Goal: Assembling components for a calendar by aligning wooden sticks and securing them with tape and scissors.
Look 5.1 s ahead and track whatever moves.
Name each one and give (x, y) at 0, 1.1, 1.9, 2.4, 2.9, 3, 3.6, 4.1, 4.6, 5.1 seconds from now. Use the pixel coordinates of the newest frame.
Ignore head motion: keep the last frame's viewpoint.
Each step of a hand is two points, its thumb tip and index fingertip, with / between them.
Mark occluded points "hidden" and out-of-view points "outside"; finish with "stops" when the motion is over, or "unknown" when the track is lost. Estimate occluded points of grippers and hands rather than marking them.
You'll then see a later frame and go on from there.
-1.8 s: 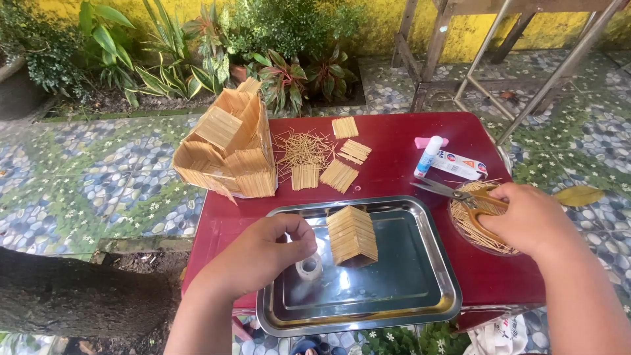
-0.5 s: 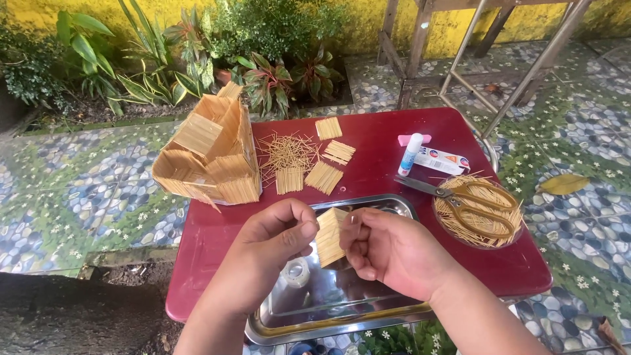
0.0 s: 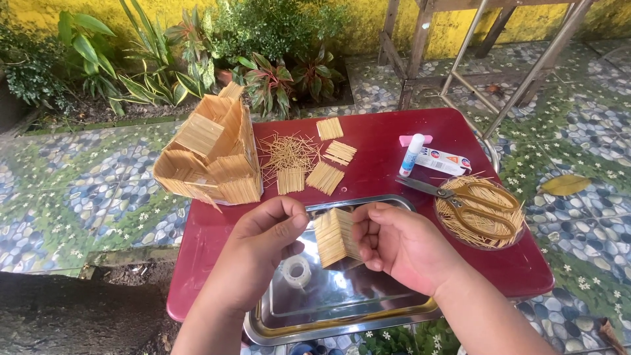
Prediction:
left hand: (304, 219)/(299, 227) (306, 220)/(300, 228) (305, 214)/(304, 222) (308, 224)/(308, 228) (306, 225)/(307, 229) (306, 227)/(308, 231) (306, 226)/(308, 231) (310, 226)/(310, 231) (313, 227)/(312, 232) (317, 230)/(314, 235)
right hand: (369, 213)/(354, 219) (359, 218)/(345, 231) (364, 213)/(364, 221) (365, 212)/(365, 220) (362, 212)/(361, 221) stops

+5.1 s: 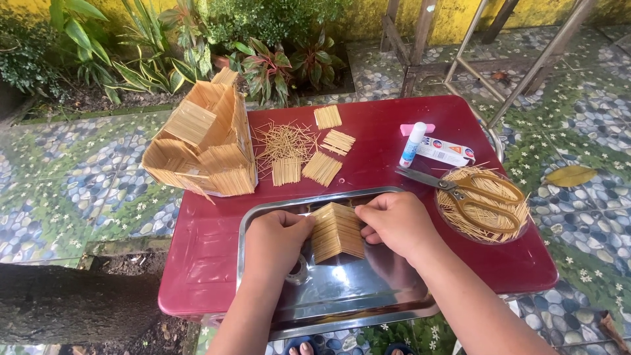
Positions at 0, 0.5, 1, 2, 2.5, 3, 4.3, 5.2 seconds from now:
small folded roof-shaped stick panel: (336, 231) (337, 231) (337, 230) (341, 230) (336, 228) (352, 239) (334, 218) (338, 221)
left hand: (312, 223)/(309, 229) (314, 223)/(309, 227) (317, 223)/(310, 227) (344, 255)/(323, 204) (316, 242)/(312, 212) (312, 235)/(342, 202) (339, 229)/(340, 226) (346, 237)/(344, 224)
right hand: (357, 209)/(356, 216) (355, 215)/(357, 217) (351, 216)/(357, 217) (360, 238)/(349, 197) (364, 220)/(353, 197) (368, 210)/(358, 222) (345, 243)/(350, 248) (361, 217)/(342, 218)

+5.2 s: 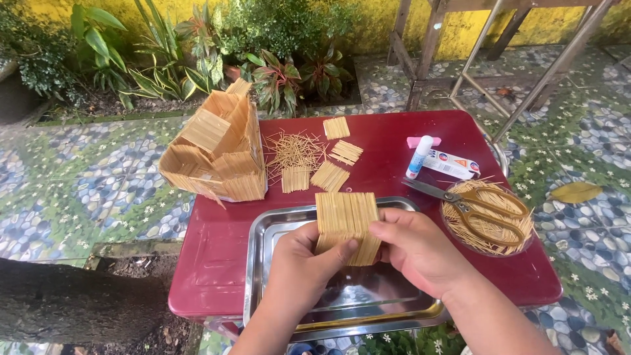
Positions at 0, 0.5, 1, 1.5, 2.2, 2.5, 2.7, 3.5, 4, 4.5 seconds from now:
small folded roof-shaped stick panel: (347, 228) (354, 231) (353, 238) (359, 236) (349, 232) (347, 253) (360, 267) (359, 271) (352, 261) (351, 261)
left hand: (355, 243)/(353, 231) (359, 247)/(358, 235) (356, 247)/(358, 244) (365, 255)/(326, 193) (364, 258)/(347, 198) (352, 241)/(331, 194) (353, 261)/(351, 253) (349, 244)/(348, 255) (347, 234)/(351, 236) (346, 231)/(355, 231)
right hand: (369, 224)/(350, 225) (367, 231)/(351, 220) (369, 220)/(357, 221) (372, 212)/(360, 215) (363, 226)/(354, 233) (354, 246)/(347, 250) (358, 249)/(374, 264) (367, 250)/(361, 259) (367, 241)/(370, 245) (364, 239)/(363, 243)

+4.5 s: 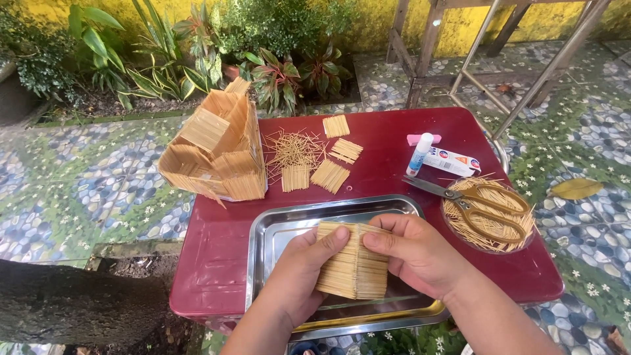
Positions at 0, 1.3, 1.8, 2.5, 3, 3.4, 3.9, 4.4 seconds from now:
left hand: (347, 230)/(356, 230) (358, 243)/(364, 235) (356, 243)/(363, 237) (346, 231)/(353, 235) (333, 219)/(344, 226) (339, 220)/(342, 228) stops
right hand: (365, 237)/(364, 242) (367, 246)/(373, 246) (367, 243)/(372, 247) (376, 232)/(380, 237) (372, 222)/(371, 226) (371, 224)/(372, 226) (370, 224)/(371, 226) (373, 226)/(377, 228)

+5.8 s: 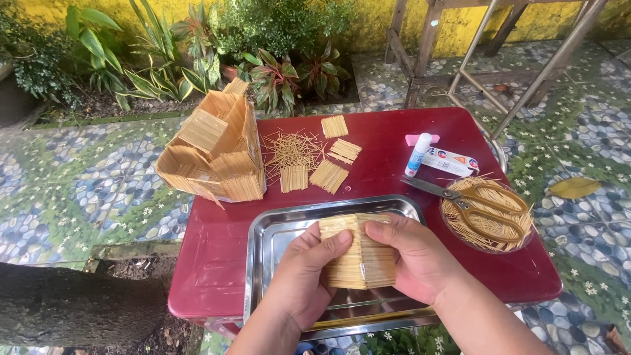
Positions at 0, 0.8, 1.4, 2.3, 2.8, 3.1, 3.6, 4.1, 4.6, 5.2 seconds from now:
small folded roof-shaped stick panel: (358, 251) (358, 239) (357, 235) (355, 235) (342, 233) (339, 236) (335, 238) (337, 240) (347, 250) (346, 245)
left hand: (349, 235)/(348, 222) (354, 240)/(352, 218) (354, 239)/(352, 216) (356, 242)/(354, 217) (316, 231)/(321, 223) (315, 226)/(331, 222) (309, 209)/(319, 206) (322, 215)/(323, 217) (333, 223)/(337, 224) (325, 229)/(333, 215)
right hand: (368, 225)/(351, 225) (368, 226)/(352, 215) (364, 223)/(349, 209) (365, 219)/(349, 210) (366, 254)/(368, 187) (351, 273)/(351, 201) (348, 275)/(349, 201) (373, 215)/(354, 205) (366, 217)/(347, 221) (366, 224)/(351, 221)

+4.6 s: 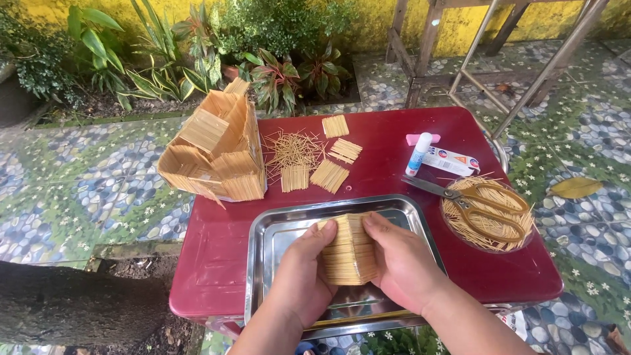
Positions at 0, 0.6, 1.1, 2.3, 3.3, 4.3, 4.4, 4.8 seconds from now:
left hand: (334, 223)/(337, 224) (326, 229)/(334, 214) (350, 242)/(343, 213) (347, 236)/(353, 233) (317, 216)/(332, 211) (315, 226)/(297, 198) (304, 226)/(301, 197) (319, 234)/(315, 209)
right hand: (366, 217)/(347, 221) (366, 223)/(352, 221) (369, 223)/(351, 216) (365, 230)/(350, 228) (364, 217)/(349, 227) (353, 283)/(345, 206) (352, 284)/(346, 207) (349, 288)/(345, 215)

